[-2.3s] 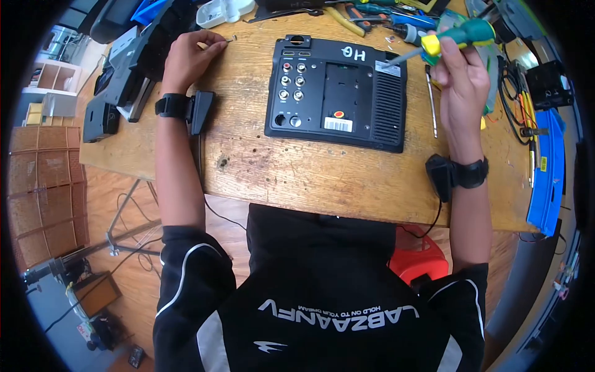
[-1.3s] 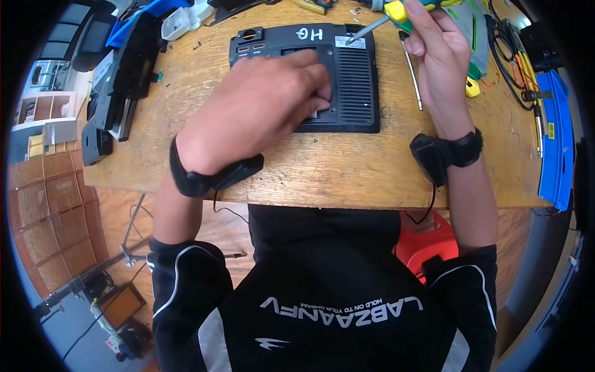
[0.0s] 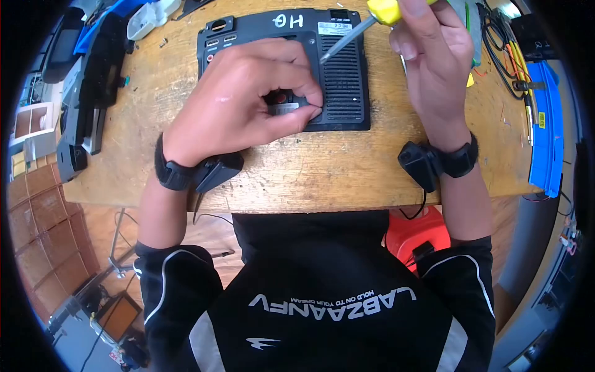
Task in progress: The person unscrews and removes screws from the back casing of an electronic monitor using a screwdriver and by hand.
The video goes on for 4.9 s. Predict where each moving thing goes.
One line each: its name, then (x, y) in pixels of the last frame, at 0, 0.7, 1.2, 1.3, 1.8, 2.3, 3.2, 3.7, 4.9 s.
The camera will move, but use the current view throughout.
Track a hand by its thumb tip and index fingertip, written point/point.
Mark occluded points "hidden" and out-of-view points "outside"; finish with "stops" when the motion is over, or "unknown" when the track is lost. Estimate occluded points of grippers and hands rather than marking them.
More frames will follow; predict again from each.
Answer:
green and yellow screwdriver: (385, 9) (368, 33) (360, 46) (359, 48) (358, 49) (353, 52) (344, 59) (336, 63) (341, 66)
left hand: (303, 112)/(305, 97) (311, 112)/(311, 99) (312, 111)/(312, 98) (310, 109)/(313, 97) (311, 118)/(312, 98) (294, 111)/(315, 92) (320, 104)/(317, 79) (317, 110)/(314, 89) (317, 102)/(325, 85)
right hand: outside (390, 21)/outside (361, 25)/outside (370, 42)/outside (367, 45)/outside (360, 47)/(368, 0) (316, 106)/(347, 29) (346, 47)/(326, 17) (372, 70)/(328, 19)

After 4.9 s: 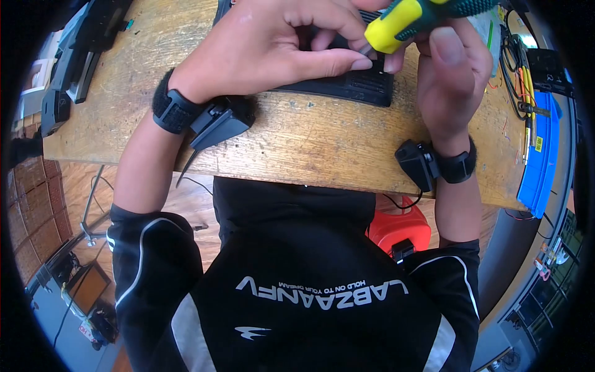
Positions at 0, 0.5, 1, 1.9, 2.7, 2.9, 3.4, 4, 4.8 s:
green and yellow screwdriver: (390, 30) (396, 36) (390, 34) (382, 28) (381, 35) (387, 32) (381, 30) (387, 29) (424, 9)
left hand: (352, 62)/(362, 47) (358, 66)/(360, 49) (357, 64)/(357, 48) (352, 68)/(361, 48) (352, 69)/(359, 47) (352, 66)/(364, 47) (349, 63)/(353, 43) (355, 67)/(360, 41) outside
right hand: (439, 35)/outside (432, 54)/outside (401, 46)/outside (434, 39)/outside (412, 35)/outside (410, 45)/outside (380, 47)/outside (403, 31)/outside (446, 0)/outside

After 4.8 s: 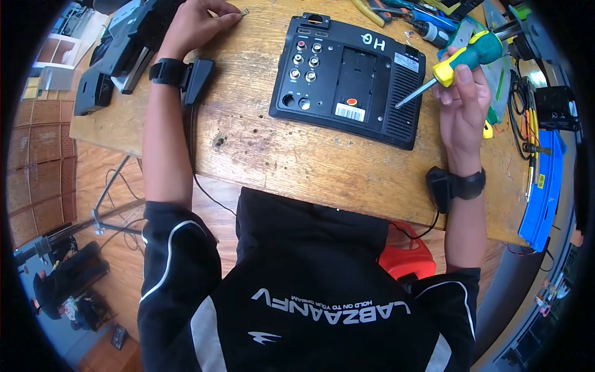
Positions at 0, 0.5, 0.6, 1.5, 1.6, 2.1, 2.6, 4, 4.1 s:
small silver screw: (245, 12) (247, 11) (247, 11) (244, 16) (244, 16) (249, 7) (260, 20) (289, 24) (305, 45)
left hand: (233, 16)/(232, 16) (241, 13)/(239, 12) (241, 14)/(238, 15) (239, 17)/(237, 11) (238, 17)/(237, 10) (242, 5)/(239, 10) (249, 24)/(250, 16) (279, 26)/(284, 22) (289, 42)/(297, 38)
right hand: (463, 66)/(447, 45) (460, 69)/(449, 48) (461, 66)/(445, 45) (456, 65)/(443, 47) (456, 66)/(445, 47) (458, 65)/(440, 43) (455, 67)/(439, 45) (451, 64)/(435, 45) (450, 66)/(434, 46)

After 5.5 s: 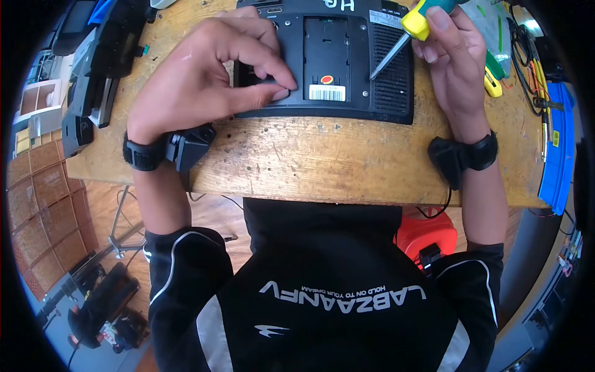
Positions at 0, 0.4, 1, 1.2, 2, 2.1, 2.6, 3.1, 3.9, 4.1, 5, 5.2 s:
green and yellow screwdriver: (417, 23) (415, 23) (410, 21) (347, 26) (287, 39) (279, 46) (272, 50) (267, 56) (282, 45) (287, 40) (280, 48) (280, 44)
left hand: (270, 98)/(285, 80) (274, 103)/(282, 82) (268, 91)/(294, 75) (269, 71)/(295, 59) (259, 85)/(274, 75) (262, 91)/(267, 76) (261, 105)/(262, 90) (274, 96)/(288, 81) (276, 89)/(271, 70) (279, 90)/(279, 72) (272, 82)/(277, 61) (275, 90)/(273, 73)
right hand: (438, 14)/outside (434, 13)/(421, 6) (427, 10)/outside (360, 14)/outside (288, 33)/outside (275, 40)/outside (295, 40)/outside (226, 68)/(230, 1) (288, 51)/(278, 0) (276, 65)/(258, 8) (285, 70)/(286, 18) (264, 91)/(266, 15)

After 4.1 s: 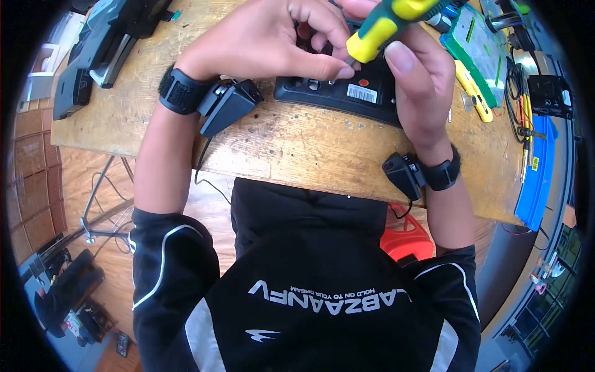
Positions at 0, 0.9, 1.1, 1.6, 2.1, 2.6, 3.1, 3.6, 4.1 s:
green and yellow screwdriver: (368, 41) (355, 44) (361, 42) (369, 42) (369, 41) (367, 44) (362, 44) (381, 40) (466, 19)
left hand: (340, 78)/(343, 64) (338, 70)/(346, 54) (340, 77)/(340, 63) (336, 70)/(348, 61) (343, 71)/(345, 66) (346, 78)/(338, 64) (344, 73)/(344, 66) (310, 9)/outside outside
right hand: (378, 56)/(348, 6) (362, 63)/(362, 22) (346, 73)/(355, 14) (355, 56)/(361, 3) (402, 47)/outside (373, 63)/(354, 11) (371, 53)/(355, 6) (388, 38)/(387, 4) (484, 25)/(471, 15)

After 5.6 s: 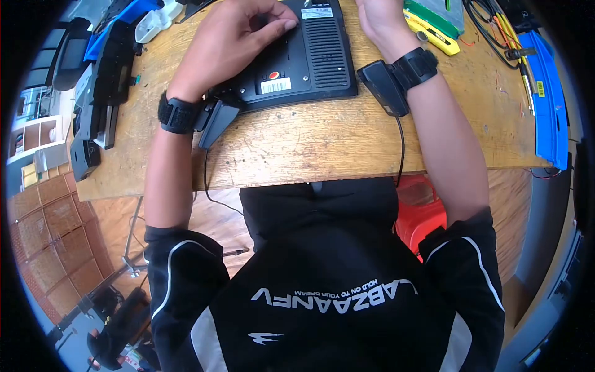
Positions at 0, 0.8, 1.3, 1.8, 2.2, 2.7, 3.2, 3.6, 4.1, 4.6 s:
green and yellow screwdriver: (308, 3) hidden hidden (304, 10) (299, 14) (298, 16) (298, 19) (297, 21) hidden hidden
left hand: (288, 21)/(285, 21) (295, 20)/(287, 22) (292, 21)/(285, 22) (293, 23)/(290, 21) (281, 15)/(290, 9) (294, 3)/(295, 4) (291, 7)/(289, 7) (297, 6)/(290, 6) (298, 3)/(296, 0) (295, 8)/(289, 8)

